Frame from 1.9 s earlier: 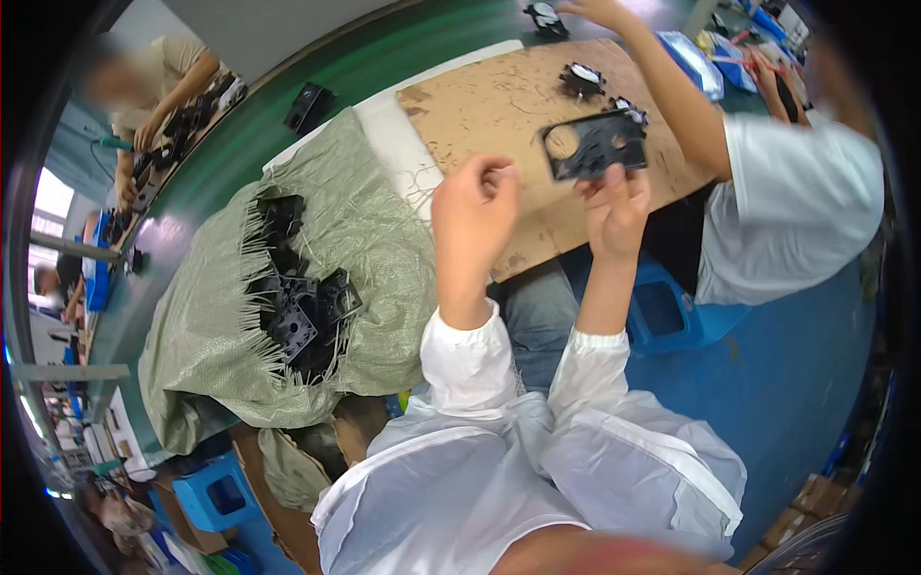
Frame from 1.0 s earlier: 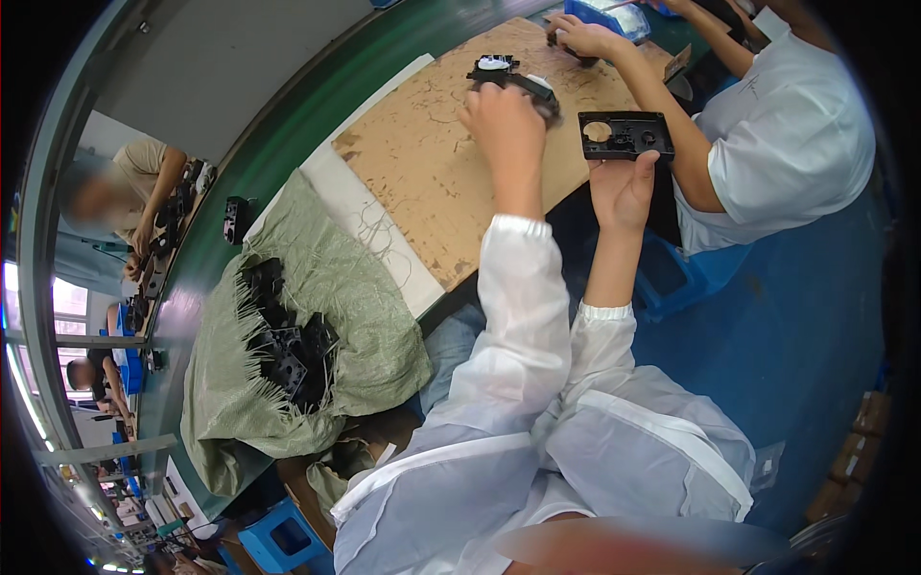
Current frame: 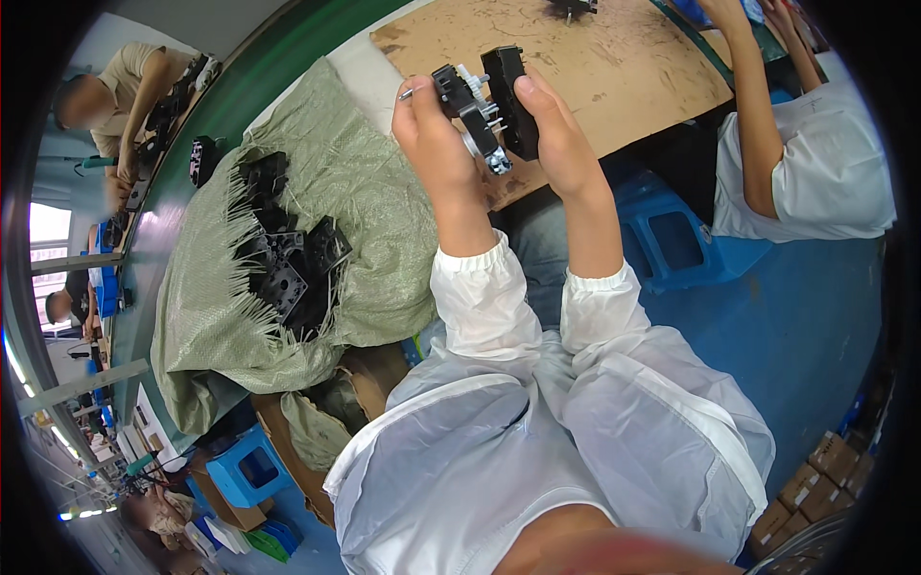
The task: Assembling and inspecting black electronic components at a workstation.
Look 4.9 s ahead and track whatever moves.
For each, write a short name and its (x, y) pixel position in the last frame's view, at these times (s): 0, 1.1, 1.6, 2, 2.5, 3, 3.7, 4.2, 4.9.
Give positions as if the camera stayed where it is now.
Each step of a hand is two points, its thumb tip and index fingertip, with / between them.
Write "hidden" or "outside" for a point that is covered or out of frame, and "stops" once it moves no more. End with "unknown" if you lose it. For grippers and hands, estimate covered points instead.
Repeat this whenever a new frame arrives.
black plastic housing cover: (511, 101) (514, 108) (505, 110) (504, 116) (492, 90) (354, 64) (274, 56) stops
black mechanism with white gears: (472, 118) (487, 118) (486, 118) (490, 121) (481, 90) (355, 72) hidden hidden hidden
black plastic housing cover: hidden hidden hidden hidden hidden (277, 250) (277, 250) (283, 218) (555, 71)
left hand: (415, 79)/(443, 86) (437, 77)/(456, 78) (438, 80)/(456, 80) (452, 77)/(470, 87) (477, 102)/(470, 76) (406, 105)/(342, 101) (414, 111)/(365, 94) (446, 138)/(427, 128) (541, 71)/(526, 41)
right hand: (517, 80)/(490, 74) (520, 85)/(488, 85) (515, 84)/(480, 91) (516, 87)/(482, 87) (495, 115)/(510, 48) (397, 78)/(345, 36) (308, 104)/(289, 89) (307, 193)/(323, 183) (592, 65)/(541, 49)

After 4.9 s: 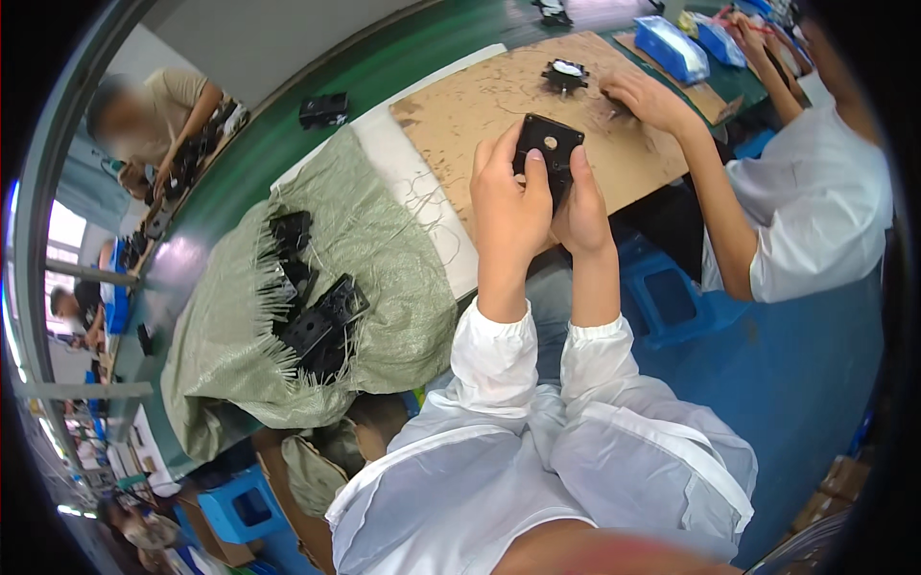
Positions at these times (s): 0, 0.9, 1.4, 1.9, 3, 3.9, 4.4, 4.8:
black plastic housing cover: (547, 155) (697, 176) (554, 192) (503, 209) (498, 208) (493, 211) (494, 213) (484, 195)
black mechanism with white gears: (620, 105) (624, 101) (498, 195) (474, 213) (475, 213) (477, 211) (479, 215) (479, 190)
left hand: (537, 154)/(525, 125) (616, 102)/(606, 98) (442, 153)/(471, 156) (429, 168)/(449, 167) (438, 167)/(458, 174) (448, 167)/(464, 175) (449, 163)/(453, 161) (516, 208)/(474, 155)
right hand: (580, 146)/(538, 131) (714, 182)/(697, 153) (563, 161)/(529, 151) (513, 167)/(485, 176) (507, 167)/(488, 180) (499, 169)/(476, 178) (504, 171)/(489, 163) (529, 155)/(523, 140)

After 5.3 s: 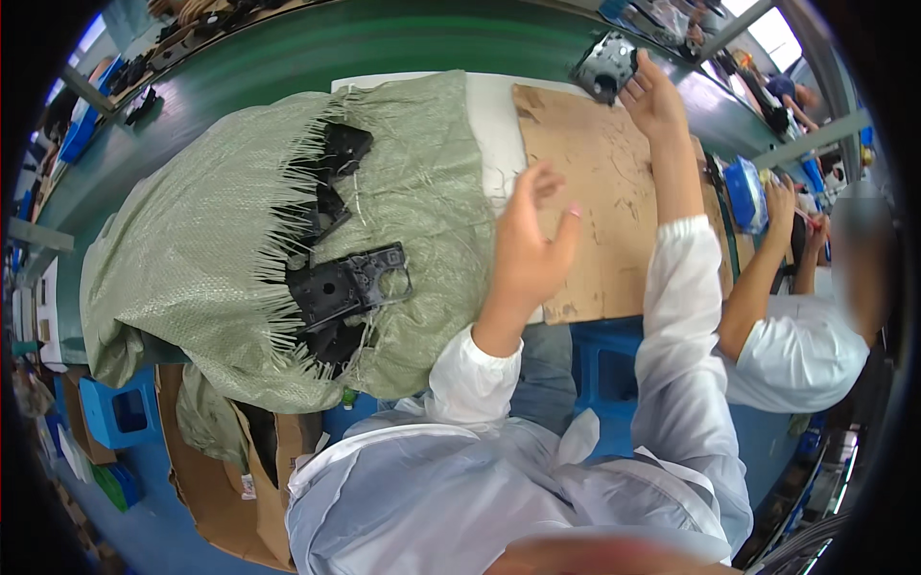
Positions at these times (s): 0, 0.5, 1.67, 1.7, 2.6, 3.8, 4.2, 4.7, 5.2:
black plastic housing cover: (606, 66) (537, 54) stops
black plastic housing cover: hidden hidden (719, 245) (719, 254) (727, 310) (654, 297) (659, 307) (663, 312) (663, 327)
black mechanism with white gears: (673, 168) (673, 168) (673, 168) (673, 168) (665, 186) (585, 253) (590, 253) (599, 265) (595, 274)
left hand: (571, 206)/(542, 161) (590, 221)/(586, 198) (631, 161)/(622, 155) (640, 155)/(627, 148) (666, 171)/(649, 163) (569, 197)/(580, 211) (579, 202)/(582, 211) (586, 209)/(593, 220) (593, 207)/(602, 221)
right hand: (639, 54)/(629, 55) (554, 28)/(566, 17) (658, 222)/(654, 218) (665, 238)/(664, 234) (706, 282)/(683, 246) (640, 294)/(650, 243) (647, 286)/(656, 223) (649, 296)/(670, 218) (692, 286)/(685, 216)

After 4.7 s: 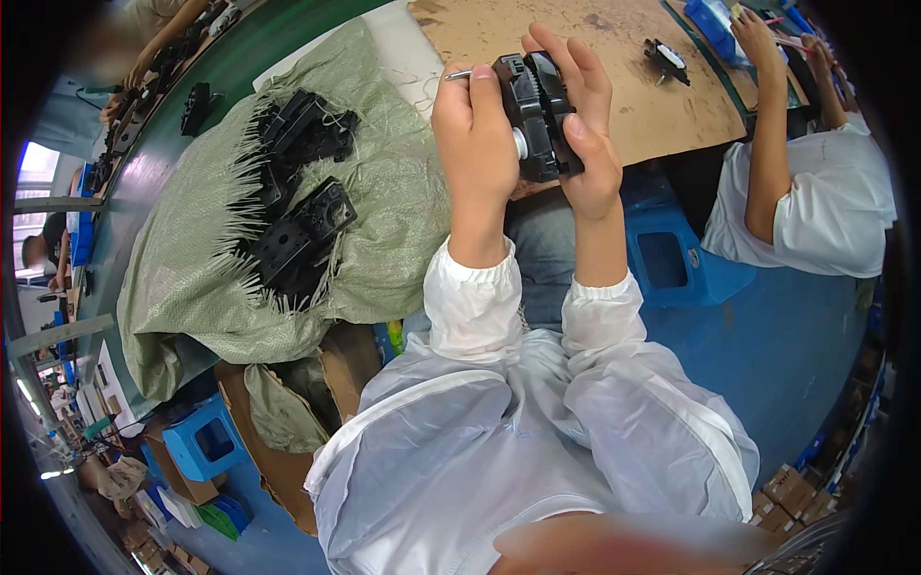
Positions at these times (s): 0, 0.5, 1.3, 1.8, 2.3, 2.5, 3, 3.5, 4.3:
black plastic housing cover: (554, 112) (554, 126) (569, 95) (481, 63) outside (293, 11) stops
black mechanism with white gears: (524, 118) (520, 127) (550, 99) (513, 75) outside hidden hidden hidden hidden
black plastic housing cover: (328, 138) (328, 138) (328, 138) (328, 138) (328, 138) (328, 138) (335, 134) (431, 80) (547, 3)
left hand: (479, 70)/(499, 78) (481, 64)/(504, 74) (569, 134)/(542, 74) (530, 102)/(489, 53) (473, 80)/(462, 74) (465, 84)/(460, 78) (487, 155)/(494, 154) (433, 94)/(378, 64) (457, 85)/(437, 52)
right hand: (575, 119)/(567, 34) (628, 92)/(598, 31) (630, 85)/(620, 45) (583, 36)/(552, 17) outside outside (379, 122)/(372, 106) (490, 73)/(470, 58) (587, 39)/(601, 0)

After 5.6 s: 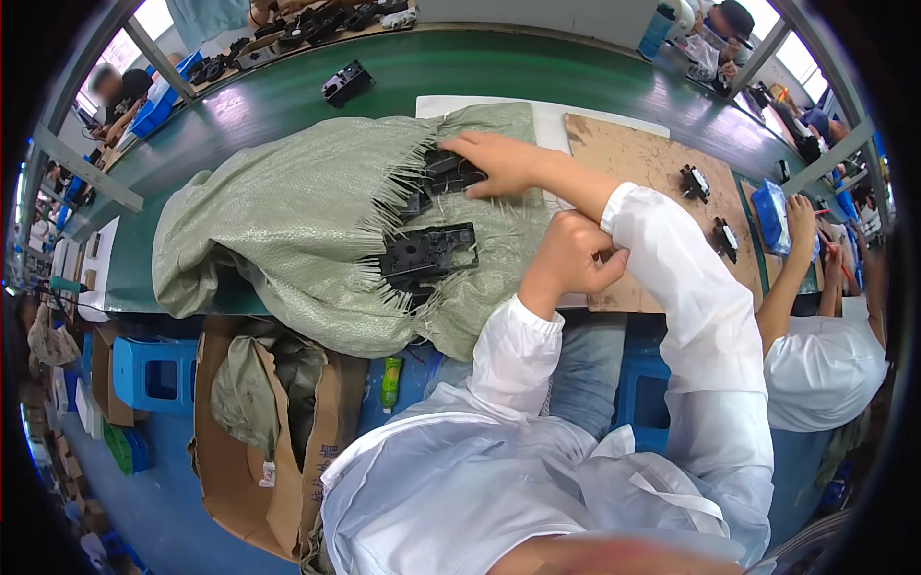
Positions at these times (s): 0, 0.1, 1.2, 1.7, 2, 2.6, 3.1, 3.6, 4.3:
black plastic housing cover: (458, 174) (457, 171) (573, 169) (576, 190) (602, 195) (599, 211) (644, 246) (679, 266) (680, 249)
black plastic housing cover: (445, 160) (447, 158) (563, 161) (572, 176) (593, 181) (572, 184) (677, 244) stops
black mechanism with white gears: (695, 183) (695, 183) (695, 183) (695, 183) (695, 183) (695, 183) (695, 183) (693, 183) (674, 212)
left hand: (621, 261)/(608, 257) (620, 253)/(607, 252) (580, 202)/(578, 187) (556, 189)/(547, 190) (529, 180)/(521, 182) (540, 197)/(531, 158) (593, 185)/(590, 160) (676, 192)/(667, 184) (634, 169)/(624, 175)
right hand: (470, 192)/(443, 143) (470, 188)/(449, 143) (569, 160)/(568, 141) (584, 188)/(579, 146) (618, 194)/(609, 177) (599, 208)/(597, 210) (655, 246)/(650, 230) (694, 277)/(700, 261) (679, 273)/(690, 242)

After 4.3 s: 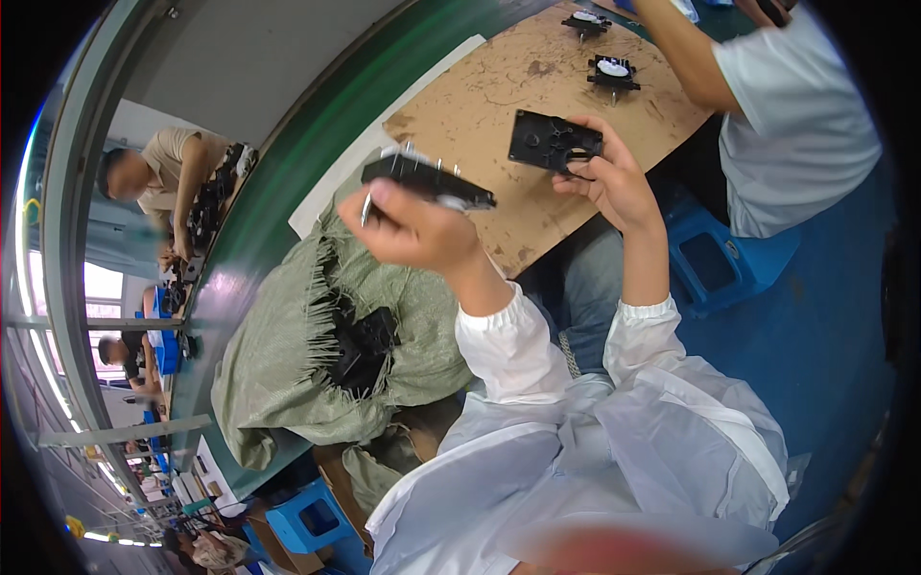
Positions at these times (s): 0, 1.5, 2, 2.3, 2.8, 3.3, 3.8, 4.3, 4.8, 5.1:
black plastic housing cover: (555, 144) (441, 194) (444, 194) (444, 191) (444, 192) (444, 188) (451, 194) (448, 197) (483, 216) (488, 222)
black mechanism with white gears: (427, 180) (426, 232) (429, 230) (431, 224) (429, 230) (430, 226) (433, 224) (434, 219) (448, 241) (454, 242)
left hand: (374, 181)/(389, 181) (377, 220)/(394, 218) (380, 218)/(397, 216) (384, 213)/(402, 212) (379, 219)/(397, 215) (381, 216)/(401, 213) (384, 212)/(403, 209) (390, 203)/(409, 201) (421, 200)/(435, 207) (434, 209)/(448, 219)
right hand: (579, 164)/(567, 121) (478, 213)/(472, 192) (480, 211)/(473, 191) (484, 208)/(477, 189) (481, 207)/(474, 190) (483, 204)/(473, 187) (479, 209)/(476, 182) (483, 219)/(472, 189) (488, 222)/(478, 168) (497, 243)/(482, 177)

